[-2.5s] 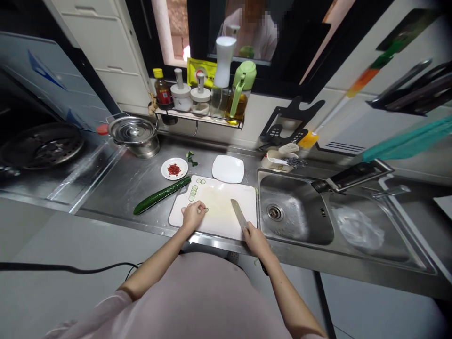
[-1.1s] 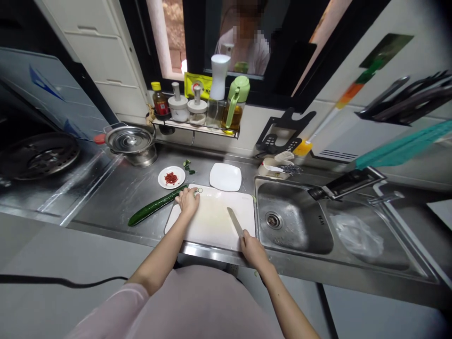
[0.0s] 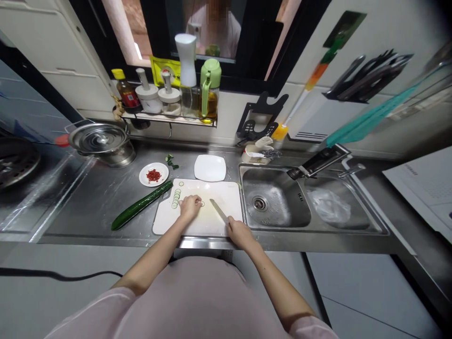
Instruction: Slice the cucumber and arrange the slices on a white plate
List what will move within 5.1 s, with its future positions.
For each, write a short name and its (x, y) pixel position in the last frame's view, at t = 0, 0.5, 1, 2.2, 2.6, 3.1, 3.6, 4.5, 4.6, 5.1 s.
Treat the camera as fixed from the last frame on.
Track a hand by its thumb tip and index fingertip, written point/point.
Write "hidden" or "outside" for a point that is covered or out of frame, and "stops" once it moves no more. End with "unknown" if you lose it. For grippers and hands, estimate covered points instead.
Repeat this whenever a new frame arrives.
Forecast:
thin cucumber slice: (202, 203) (201, 204) (201, 204) (201, 204) (201, 204) (202, 204) (175, 206) hidden hidden hidden
left hand: (201, 202)/(201, 201) (198, 201)/(198, 201) (199, 201)/(198, 200) (199, 201)/(198, 200) (199, 200)/(198, 200) (201, 204)/(201, 203) (177, 209)/(175, 208) (179, 184)/(181, 182) (179, 184)/(181, 182) (190, 187)/(190, 186)

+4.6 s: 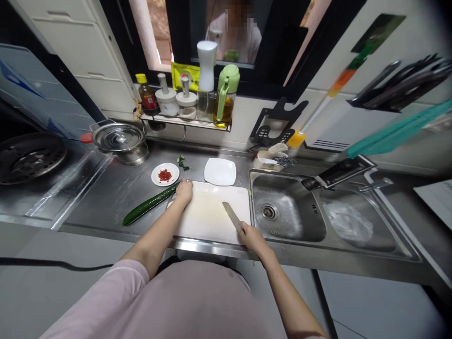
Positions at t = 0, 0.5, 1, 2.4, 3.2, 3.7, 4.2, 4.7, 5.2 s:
kitchen knife with black handle: (234, 219) (235, 218) (226, 219) (218, 217) (217, 217) (219, 218) (218, 219) (220, 223) hidden
thin cucumber slice: (190, 183) (199, 189) (206, 203) stops
left hand: (188, 186)/(191, 184) (199, 190)/(199, 188) (203, 201)/(205, 200) (202, 201)/(205, 201) (202, 201)/(205, 201) (202, 201)/(205, 201) (203, 201)/(205, 201) (203, 201)/(205, 201) (208, 205)/(208, 205)
right hand: (240, 229)/(239, 229) (240, 229)/(240, 229) (234, 229)/(233, 229) (226, 230)/(223, 227) (226, 227)/(222, 224) (230, 231)/(225, 228) (226, 229)/(222, 225) (230, 234)/(226, 230) unknown

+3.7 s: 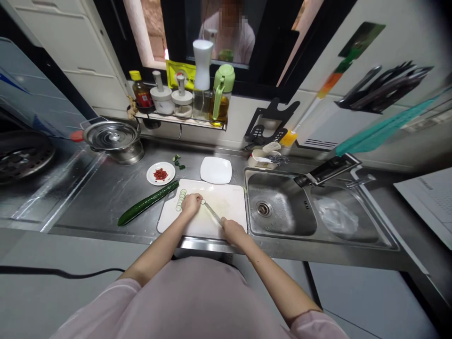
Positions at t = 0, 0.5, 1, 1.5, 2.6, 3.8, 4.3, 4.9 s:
kitchen knife with black handle: (216, 215) (215, 216) (218, 220) hidden (241, 203) stops
square white plate: (216, 169) (216, 169) (216, 169) (216, 169) (216, 169) (217, 170) (217, 169) (210, 198)
thin cucumber slice: (203, 202) (203, 202) (203, 202) (204, 202) (178, 209) hidden hidden hidden
left hand: (199, 199)/(202, 200) (199, 199)/(201, 200) (200, 199)/(202, 200) (205, 203)/(205, 203) (176, 210)/(176, 206) (201, 178)/(202, 176) (200, 179)/(201, 176) (189, 210)/(191, 207)

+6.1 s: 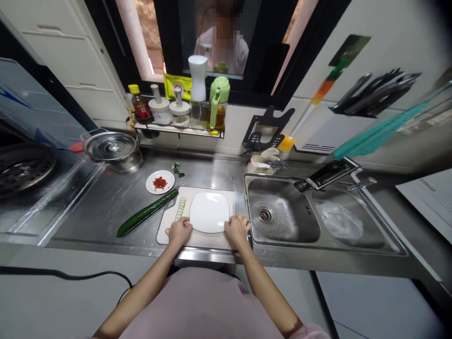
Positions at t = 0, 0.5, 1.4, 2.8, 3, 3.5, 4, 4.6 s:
thin cucumber slice: (177, 220) (177, 220) hidden (204, 209) (204, 209) (205, 208) (210, 204) (209, 198)
left hand: (189, 224)/(190, 220) (175, 222)/(172, 220) unknown
right hand: (228, 221)/(229, 223) (229, 219)/(232, 213) (227, 218)/(229, 211) (208, 214)/(204, 213) (208, 213)/(206, 215) (208, 211)/(207, 215) (213, 207)/(211, 208) (212, 200)/(212, 200)

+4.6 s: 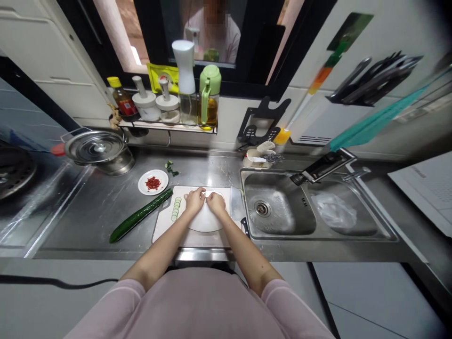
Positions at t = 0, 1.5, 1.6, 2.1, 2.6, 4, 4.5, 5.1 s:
thin cucumber slice: (174, 218) (174, 218) (174, 218) (174, 218) (174, 218) (183, 212) (192, 212) (195, 213)
left hand: (203, 196)/(205, 191) (205, 193)/(206, 189) (204, 193)/(206, 190) (204, 193)/(207, 191) (199, 193)/(200, 190) (183, 213)/(179, 212) (190, 211)/(191, 210) (195, 215)/(195, 204)
right hand: (209, 198)/(208, 198) (208, 199)/(208, 198) (208, 199)/(208, 198) (208, 199)/(208, 198) (223, 203)/(225, 200) (209, 209)/(207, 206) (196, 214)/(195, 214) (197, 218)/(198, 219)

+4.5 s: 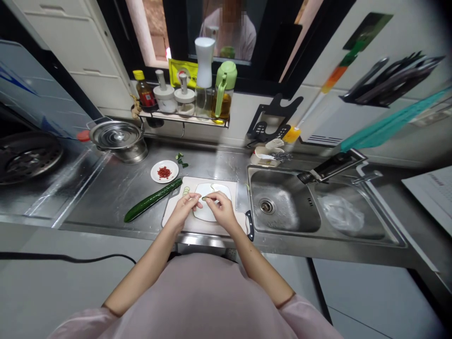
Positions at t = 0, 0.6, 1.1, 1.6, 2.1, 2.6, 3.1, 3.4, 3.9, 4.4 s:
thin cucumber slice: (201, 199) (205, 200) (205, 201) (206, 203) (209, 205) (213, 195) (213, 188) stops
left hand: (201, 196)/(201, 196) (205, 199)/(205, 191) (206, 202)/(206, 194) (208, 203)/(205, 199) (209, 203)/(206, 201) (210, 195)/(209, 193) (209, 189)/(210, 187) stops
right hand: (207, 199)/(205, 200) (208, 202)/(208, 204) (207, 202)/(208, 208) (209, 204)/(209, 209) (209, 204)/(211, 206) (217, 194)/(216, 195) (218, 187)/(214, 187) (217, 185)/(215, 186) (216, 185)/(215, 186) (219, 186)/(219, 186)

